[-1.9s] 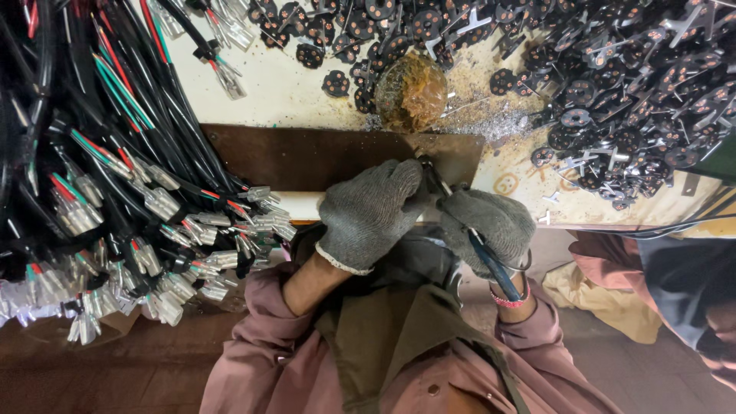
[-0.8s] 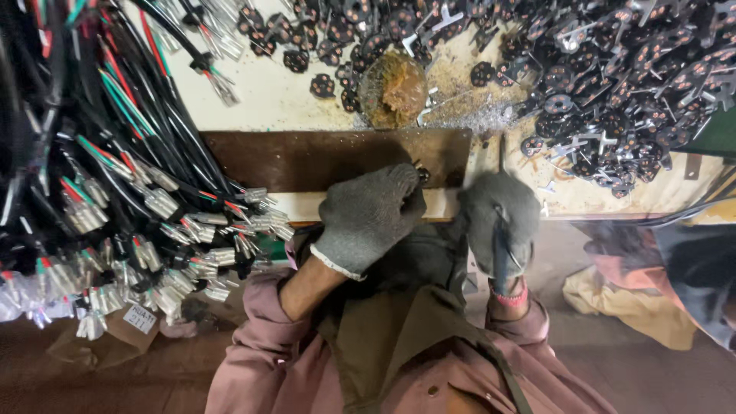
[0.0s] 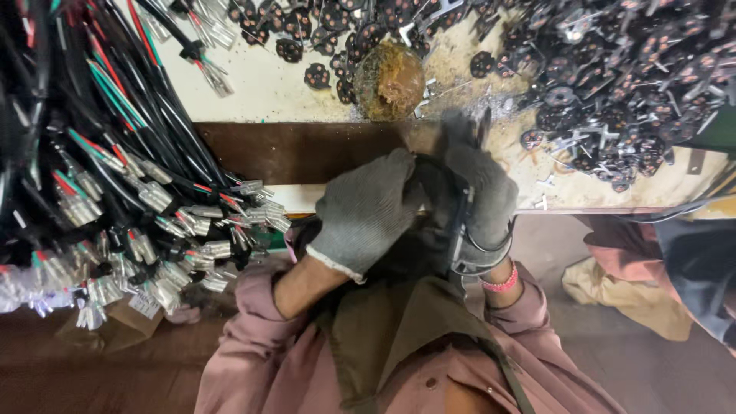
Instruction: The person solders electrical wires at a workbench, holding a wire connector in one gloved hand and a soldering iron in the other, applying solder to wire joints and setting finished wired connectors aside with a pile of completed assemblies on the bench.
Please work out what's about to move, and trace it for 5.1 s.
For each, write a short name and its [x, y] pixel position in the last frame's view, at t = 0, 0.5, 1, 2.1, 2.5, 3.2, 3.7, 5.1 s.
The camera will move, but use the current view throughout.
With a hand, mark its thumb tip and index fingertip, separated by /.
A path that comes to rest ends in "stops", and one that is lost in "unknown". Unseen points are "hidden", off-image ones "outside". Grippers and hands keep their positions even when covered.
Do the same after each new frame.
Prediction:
blue-handled soldering iron: [467, 198] [470, 218] [489, 209] [502, 200] [457, 214] [463, 203] [466, 199] [463, 224]
wire harness with round black connector: [411, 163] [402, 162] [417, 172] [333, 91] [401, 171] [414, 161] [412, 160] [418, 160]
left hand: [416, 186]/[408, 173] [397, 196]/[390, 166] [405, 203]/[405, 191] [353, 130]/[346, 128] [400, 205]/[397, 195] [405, 178]/[400, 163] [406, 176]/[401, 159] [410, 171]/[409, 159]
right hand: [440, 174]/[448, 157] [429, 207]/[449, 178] [443, 202]/[479, 178] [453, 175]/[497, 166] [429, 197]/[442, 179] [422, 184]/[428, 154] [424, 177]/[421, 149] [434, 216]/[446, 198]

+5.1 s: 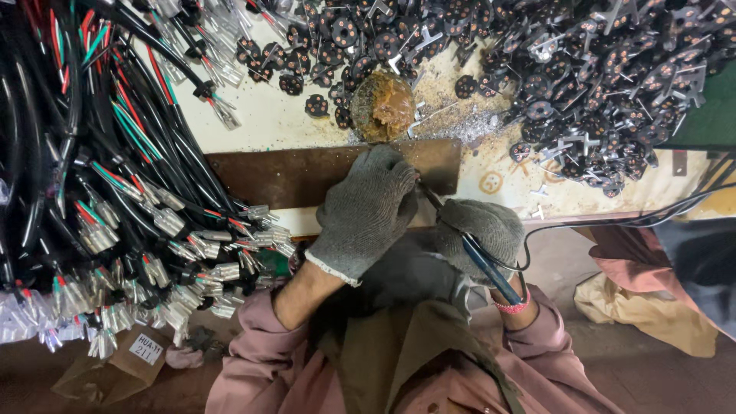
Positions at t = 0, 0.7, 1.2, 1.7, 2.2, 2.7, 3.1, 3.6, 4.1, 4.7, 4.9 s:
blue-handled soldering iron: [466, 239] [456, 244] [466, 243] [466, 246] [531, 257] [475, 218] [475, 209] [447, 214] [453, 202] [507, 258] [514, 227]
wire harness with round black connector: [417, 179] [416, 175] [419, 182] [418, 182] [390, 184] [381, 182] [383, 184] [378, 179] [376, 178] [392, 184] [419, 186]
left hand: [411, 190]/[409, 179] [412, 207]/[411, 176] [411, 202]/[409, 180] [412, 209]/[408, 189] [384, 194]/[374, 189] [379, 197]/[367, 192] [378, 195]/[371, 187] [372, 179]/[366, 181] [370, 186]/[364, 185] [387, 193]/[382, 188] [410, 198]/[408, 191]
right hand: [437, 234]/[447, 215] [435, 239]/[442, 220] [437, 234]/[449, 215] [441, 242]/[451, 224] [511, 232]/[514, 226] [454, 191]/[455, 181] [444, 179]/[452, 169] [443, 189]/[426, 169] [435, 178]/[425, 162] [459, 202]/[465, 188] [482, 196]/[485, 185]

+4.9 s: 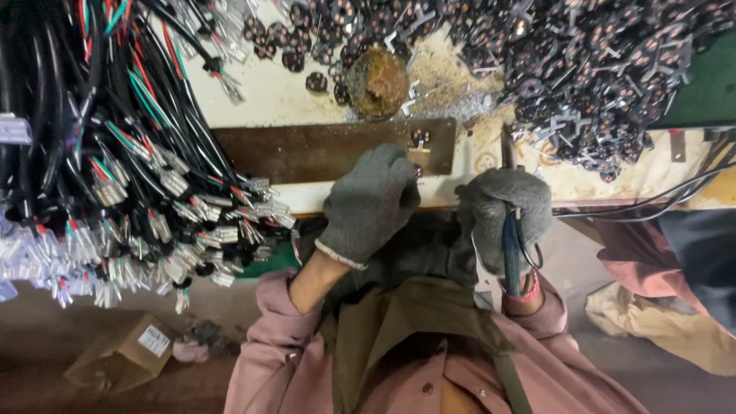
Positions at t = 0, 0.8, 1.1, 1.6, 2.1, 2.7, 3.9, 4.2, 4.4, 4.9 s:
blue-handled soldering iron: [511, 214] [509, 182] [501, 173] [489, 174] [470, 213] [477, 204] [487, 210] [480, 198] [462, 190] [441, 194]
round black connector with metal tab: [420, 137] [420, 137] [420, 137] [420, 137] [420, 137] [420, 137] [420, 137] [420, 137] [412, 146] [395, 159]
black cable with red and green wires: hidden hidden hidden hidden hidden [404, 196] [418, 207] [373, 136] [381, 117] [390, 167]
left hand: [408, 183]/[405, 175] [485, 118]/[516, 33] [406, 162]/[399, 96] [202, 173]/[148, 127] [403, 214]/[400, 200] [396, 208]/[398, 190] [414, 212]/[412, 208] [376, 150]/[361, 146] [385, 122]/[373, 118] [382, 171]/[376, 169]
right hand: [479, 183]/[483, 173] [482, 163]/[514, 157] [469, 163]/[493, 154] [465, 155]/[485, 143] [467, 202]/[459, 176] [421, 202]/[424, 179] [432, 213]/[448, 197] [449, 164]/[459, 140] [418, 166]/[448, 150] [397, 180]/[428, 160]

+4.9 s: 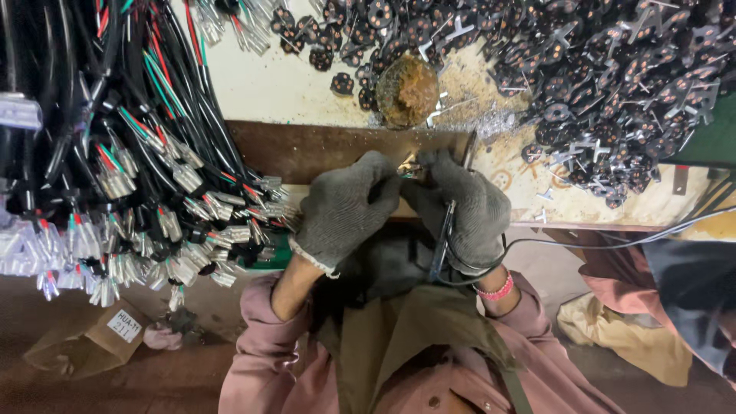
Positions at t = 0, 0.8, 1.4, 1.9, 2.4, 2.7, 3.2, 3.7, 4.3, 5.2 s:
blue-handled soldering iron: [452, 207] [465, 234] [465, 229] [472, 230] [467, 233] [468, 232] [472, 232] [470, 227] [469, 234] [487, 224]
left hand: [396, 179]/[389, 177] [410, 180]/[400, 180] [415, 194]/[410, 174] [412, 190]/[410, 173] [414, 199]/[410, 178] [414, 199]/[410, 179] [413, 202]/[409, 178] [416, 201]/[411, 178] [412, 203]/[407, 184] [411, 182]/[405, 180]
right hand: [408, 188]/[443, 172] [444, 222]/[450, 207] [441, 219]/[450, 202] [446, 218]/[453, 200] [443, 225]/[453, 209] [443, 220]/[452, 206] [445, 218]/[457, 205] [444, 219]/[452, 205] [442, 229]/[450, 212] [463, 210]/[460, 203]

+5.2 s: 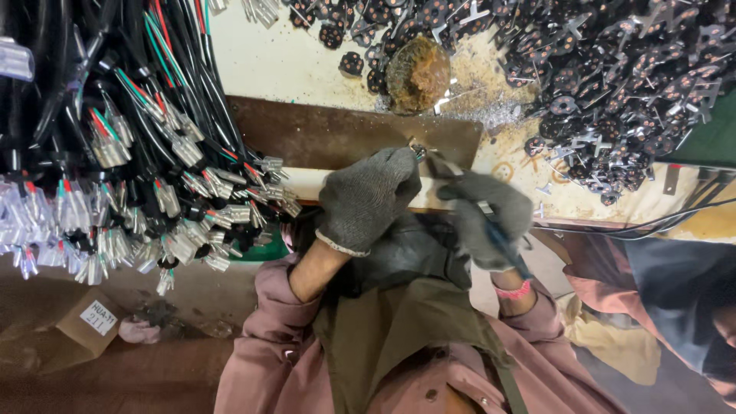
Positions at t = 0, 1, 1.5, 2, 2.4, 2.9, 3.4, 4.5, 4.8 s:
blue-handled soldering iron: [485, 216] [494, 219] [506, 204] [489, 217] [480, 219] [490, 204] [505, 213] [501, 212] [468, 204]
round black connector with metal tab: [419, 152] [433, 167] [422, 164] [427, 163] [408, 143] [424, 159] [451, 165] [373, 122] [424, 168]
black cable with red and green wires: hidden hidden hidden [413, 190] [408, 177] [426, 185] [452, 185] [389, 158] [425, 199]
left hand: [412, 172]/[406, 169] [427, 187]/[427, 174] [425, 179]/[420, 166] [402, 194]/[401, 168] [403, 188]/[402, 178] [416, 192]/[413, 179] [438, 197]/[441, 187] [383, 161]/[379, 153] [419, 205]/[417, 190]
right hand: [461, 202]/[458, 195] [470, 192]/[488, 167] [473, 172]/[492, 153] [439, 197]/[459, 182] [439, 192]/[466, 174] [437, 181]/[462, 167] [464, 190]/[504, 194] [469, 175]/[505, 171] [440, 187]/[453, 161]

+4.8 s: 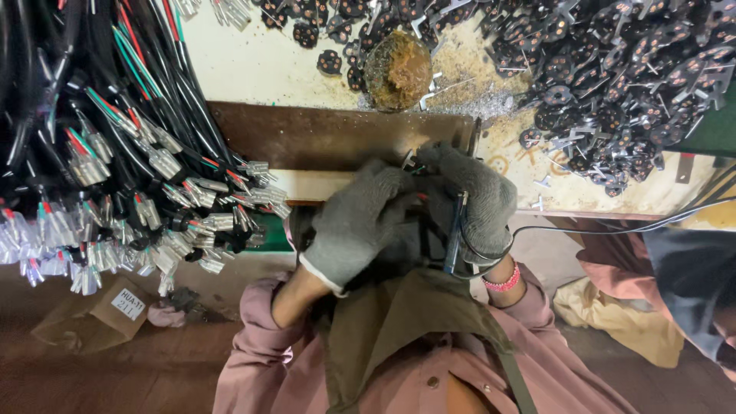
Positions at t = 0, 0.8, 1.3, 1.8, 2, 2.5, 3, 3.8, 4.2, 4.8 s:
blue-handled soldering iron: [462, 199] [464, 196] [482, 221] [458, 194] [455, 188] [471, 223] [462, 228] [466, 225] [453, 230] [455, 227]
black cable with red and green wires: [416, 195] [412, 161] [412, 157] [414, 160] [415, 159] [414, 156] hidden hidden hidden hidden
left hand: [410, 202]/[408, 187] [410, 172]/[406, 155] [413, 169]/[408, 155] [413, 173]/[410, 154] [413, 172]/[409, 159] [412, 169]/[408, 158] [416, 182]/[410, 161] [417, 172]/[412, 155] [418, 182]/[411, 155] [417, 178]/[408, 160]
right hand: [434, 181]/[446, 155] [422, 174]/[431, 150] [452, 201]/[455, 193] [423, 182]/[447, 160] [424, 174]/[453, 155] [449, 208]/[459, 190] [438, 215]/[450, 201] [436, 214]/[448, 197] [432, 223]/[438, 201] [430, 216]/[441, 199]

